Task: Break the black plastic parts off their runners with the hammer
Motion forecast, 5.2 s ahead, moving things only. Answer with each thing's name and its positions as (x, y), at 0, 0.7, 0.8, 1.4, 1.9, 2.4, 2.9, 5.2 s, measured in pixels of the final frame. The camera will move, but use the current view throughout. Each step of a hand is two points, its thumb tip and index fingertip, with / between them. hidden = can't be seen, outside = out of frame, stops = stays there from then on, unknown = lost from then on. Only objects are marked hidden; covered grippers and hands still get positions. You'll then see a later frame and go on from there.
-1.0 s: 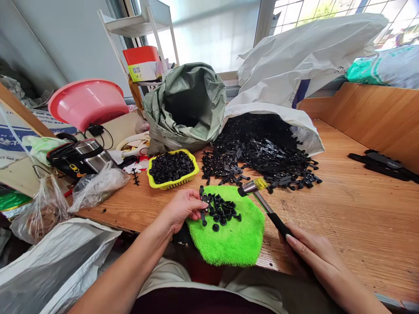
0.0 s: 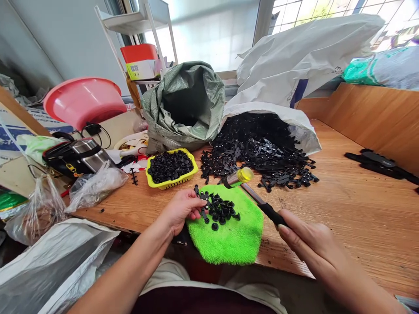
hammer with yellow tip and black handle: (268, 210) (254, 215) (249, 219) (258, 214) (264, 209) (247, 220) (280, 229) (333, 229)
right hand: (284, 227)/(275, 233) (270, 233)/(261, 232) (268, 232)/(262, 235) (275, 231)/(261, 228) (268, 230)/(261, 233) (263, 233)/(260, 238) (296, 247)/(277, 239) (337, 234)/(320, 240)

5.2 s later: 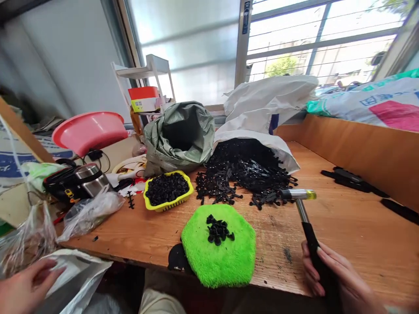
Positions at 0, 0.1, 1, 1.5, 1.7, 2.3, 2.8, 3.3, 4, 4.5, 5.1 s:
black plastic runner strip: hidden hidden (187, 195) (166, 221) (166, 221) (168, 221) (168, 221) (168, 221) (168, 221) (170, 218) (167, 225)
right hand: (314, 244)/(303, 252) (314, 244)/(303, 252) (323, 247)/(310, 255) (311, 251)/(304, 252) (309, 251)/(301, 253) (312, 252)/(302, 253) (314, 253)/(303, 255) (315, 252)/(304, 253) (319, 254)/(305, 254) (313, 255)/(303, 253) (313, 255)/(304, 255)

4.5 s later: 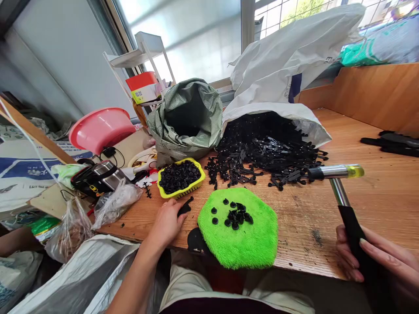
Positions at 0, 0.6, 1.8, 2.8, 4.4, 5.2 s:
hammer with yellow tip and black handle: (351, 225) (350, 224) (352, 225) (286, 200) hidden (249, 221)
black plastic runner strip: (185, 207) (181, 213) (218, 192) (216, 194) (204, 198) (204, 200)
left hand: (183, 212)/(185, 208) (176, 212)/(186, 210) (223, 193)/(221, 190) (222, 194)/(221, 190) (213, 204)/(205, 197) (209, 206)/(204, 199)
right hand: (354, 239)/(339, 236) (354, 240)/(341, 239) (357, 235)/(339, 236) (296, 221)/(291, 219) unknown

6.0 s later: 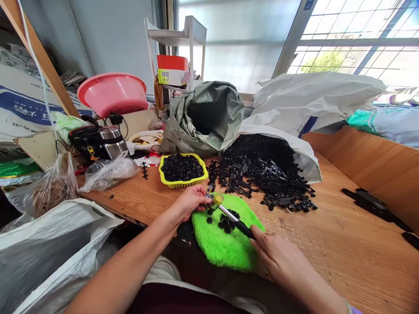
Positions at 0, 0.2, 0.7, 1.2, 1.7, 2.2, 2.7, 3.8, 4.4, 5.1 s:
hammer with yellow tip and black handle: (242, 226) (255, 219) (275, 236) (269, 243) (264, 235) (245, 233) (253, 229) (296, 248) (304, 252) (307, 253)
black plastic runner strip: (209, 194) (210, 195) (193, 208) (200, 224) (201, 226) (201, 226) (203, 224) (207, 198) (223, 193) (225, 197)
small round black plastic cap: (210, 211) (210, 211) (201, 216) (202, 236) (201, 237) (198, 234) hidden hidden hidden hidden
left hand: (213, 202)/(205, 197) (213, 202)/(204, 197) (202, 202)/(203, 197) (204, 219)/(207, 214) (204, 220)/(206, 217) (205, 218)/(206, 222) (205, 219)/(200, 222) (206, 199)/(205, 194) (221, 191)/(217, 195) (226, 195)/(221, 191)
right hand: (256, 237)/(252, 241) (256, 237)/(253, 241) (285, 255)/(272, 251) (282, 261)/(275, 271) (279, 255)/(264, 254) (260, 247)/(256, 251) (260, 248)/(254, 250) (301, 258)/(294, 271) (308, 261)/(295, 266) (312, 261)/(297, 267)

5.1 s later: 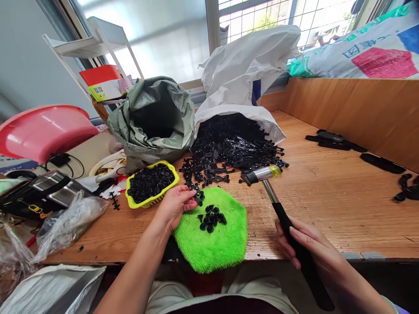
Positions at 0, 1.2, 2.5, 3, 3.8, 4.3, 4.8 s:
hammer with yellow tip and black handle: (283, 218) (240, 210) (236, 213) (263, 209) (312, 200) (312, 207) (308, 202)
black plastic runner strip: (197, 195) (196, 195) (192, 195) outside hidden hidden hidden
left hand: (197, 193)/(192, 191) (202, 195)/(189, 194) (200, 194)/(188, 194) outside/(31, 310) (194, 178)/(194, 176) (183, 174)/(185, 174) (139, 217)/(143, 214)
right hand: (288, 225)/(279, 236) (251, 221)/(252, 226) (255, 227)/(251, 227) unknown

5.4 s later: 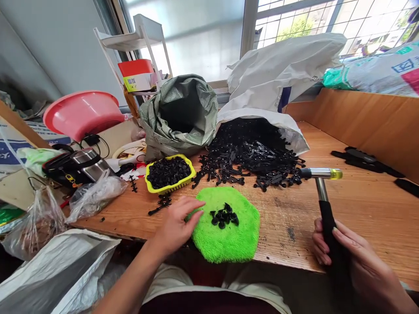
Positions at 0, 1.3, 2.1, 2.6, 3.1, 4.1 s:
black plastic runner strip: (160, 204) (160, 204) (160, 204) (168, 203) (153, 209) (198, 202)
left hand: (199, 212)/(206, 206) (217, 211)/(217, 215) (221, 225)/(223, 227) (160, 209)/(166, 204) (153, 215)/(148, 213) (200, 202)/(200, 197)

